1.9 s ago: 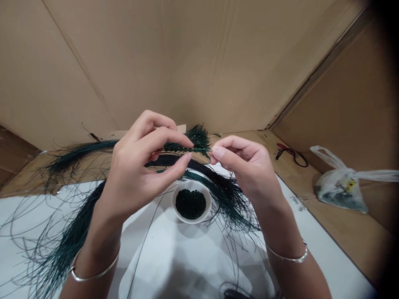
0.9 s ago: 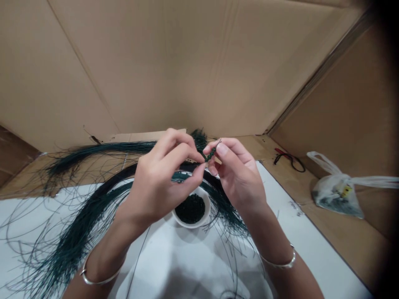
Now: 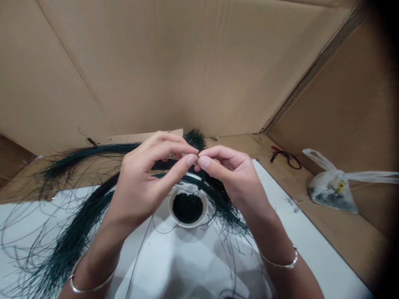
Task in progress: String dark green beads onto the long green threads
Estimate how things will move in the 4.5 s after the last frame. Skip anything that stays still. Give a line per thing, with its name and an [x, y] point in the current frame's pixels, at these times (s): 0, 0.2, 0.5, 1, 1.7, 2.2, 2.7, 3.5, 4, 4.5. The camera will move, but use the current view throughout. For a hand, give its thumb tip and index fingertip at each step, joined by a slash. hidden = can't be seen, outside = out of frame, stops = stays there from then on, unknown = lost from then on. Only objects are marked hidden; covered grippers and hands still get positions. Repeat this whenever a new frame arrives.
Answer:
beaded green thread: [198, 159] [196, 170] [195, 180] [195, 181] [211, 155] [266, 119] [258, 94] [101, 165] [104, 161] hidden
left hand: [191, 158]/[198, 158] [190, 161]/[192, 165] [185, 156]/[184, 161] [187, 158]/[192, 161] [213, 172]/[220, 153] unknown
right hand: [195, 161]/[196, 161] [190, 164]/[191, 166] [187, 164]/[185, 162] [191, 166]/[184, 161] [212, 141]/[213, 134] [262, 107]/[266, 100] [260, 91]/[266, 86] [88, 163]/[97, 174] [108, 160]/[111, 167] [125, 163]/[135, 179]

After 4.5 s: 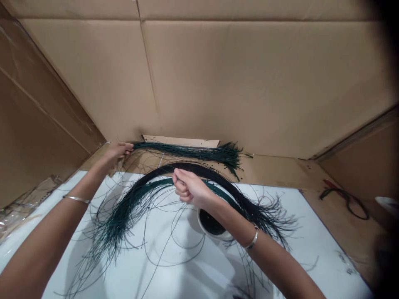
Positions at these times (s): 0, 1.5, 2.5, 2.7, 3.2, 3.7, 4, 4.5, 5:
long thin dark green thread: hidden hidden hidden [232, 191] [247, 174] [227, 175] [251, 176] [235, 170] [218, 184]
right hand: [172, 165]/[176, 180] [223, 175]/[224, 189] [226, 190]/[227, 187] [227, 192]/[228, 189] [249, 170]/[255, 186] [247, 191]/[245, 199] [348, 203]/[337, 210] unknown

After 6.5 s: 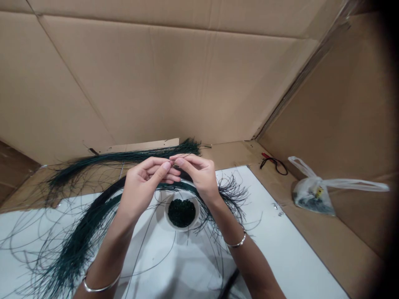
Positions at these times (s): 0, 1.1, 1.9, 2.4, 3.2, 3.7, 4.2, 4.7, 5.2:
long thin dark green thread: [174, 160] [174, 163] [173, 164] [106, 145] [124, 158] [161, 176] [168, 176] stops
small dark green bead: hidden hidden hidden hidden [184, 199] [185, 169] [187, 164] stops
left hand: [174, 164]/[174, 165] [177, 165]/[176, 168] [175, 168]/[173, 169] [120, 147]/[120, 152] [126, 162]/[121, 164] [166, 175]/[162, 183] [174, 176]/[170, 183] stops
right hand: [175, 159]/[172, 163] [174, 164]/[174, 168] [174, 166]/[174, 169] [186, 204]/[186, 211] [184, 199]/[184, 201] [185, 167]/[185, 171] [187, 162]/[184, 166] stops

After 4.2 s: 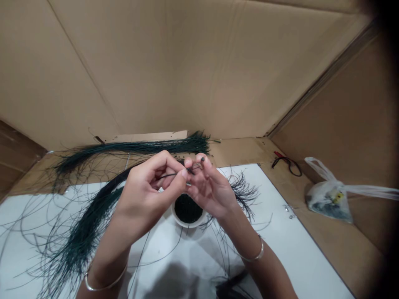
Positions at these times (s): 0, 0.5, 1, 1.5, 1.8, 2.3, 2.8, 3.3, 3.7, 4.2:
long thin dark green thread: [181, 172] [182, 172] [182, 172] [179, 170] [178, 170] [177, 171] [177, 170] [177, 173] [180, 179] [188, 175]
small dark green bead: [203, 159] [202, 160] [201, 161] [196, 162] [196, 163] [196, 163] [195, 165] [193, 168] [190, 177] [190, 175]
right hand: [204, 157]/[198, 161] [203, 158]/[197, 162] [203, 159]/[196, 163] [197, 160]/[196, 166] [196, 161]/[197, 169] [197, 161]/[197, 169] [195, 163]/[197, 171] [192, 167]/[194, 171] [188, 177]/[191, 179] [194, 174]/[194, 180]

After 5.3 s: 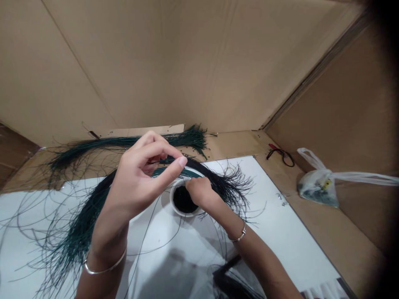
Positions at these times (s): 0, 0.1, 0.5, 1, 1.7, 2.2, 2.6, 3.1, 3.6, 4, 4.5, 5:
small dark green bead: hidden hidden [189, 185] [201, 160] [202, 160] [200, 159] [199, 160] [199, 160] [196, 161] stops
left hand: [183, 159]/[183, 164] [185, 159]/[183, 164] [186, 160]/[184, 165] [188, 162]/[188, 168] [190, 162]/[187, 168] [188, 163]/[187, 171] [189, 163]/[186, 170] [188, 163]/[186, 170] [189, 164]/[186, 171] [186, 164]/[186, 169] [186, 167]/[186, 170] [186, 167]/[189, 169]
right hand: [183, 195]/[184, 186] [183, 195]/[184, 185] [193, 187]/[190, 191] [201, 159]/[198, 157] [203, 157]/[203, 156] [198, 159]/[202, 155] [198, 159]/[199, 157] [199, 159]/[199, 158] [195, 163]/[197, 158] stops

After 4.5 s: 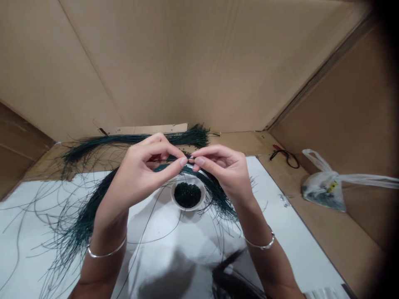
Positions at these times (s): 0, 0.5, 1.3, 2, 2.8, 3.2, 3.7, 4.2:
left hand: [185, 160]/[184, 163] [185, 160]/[188, 162] [186, 159]/[190, 159] [190, 159]/[189, 156] [190, 155]/[188, 158] stops

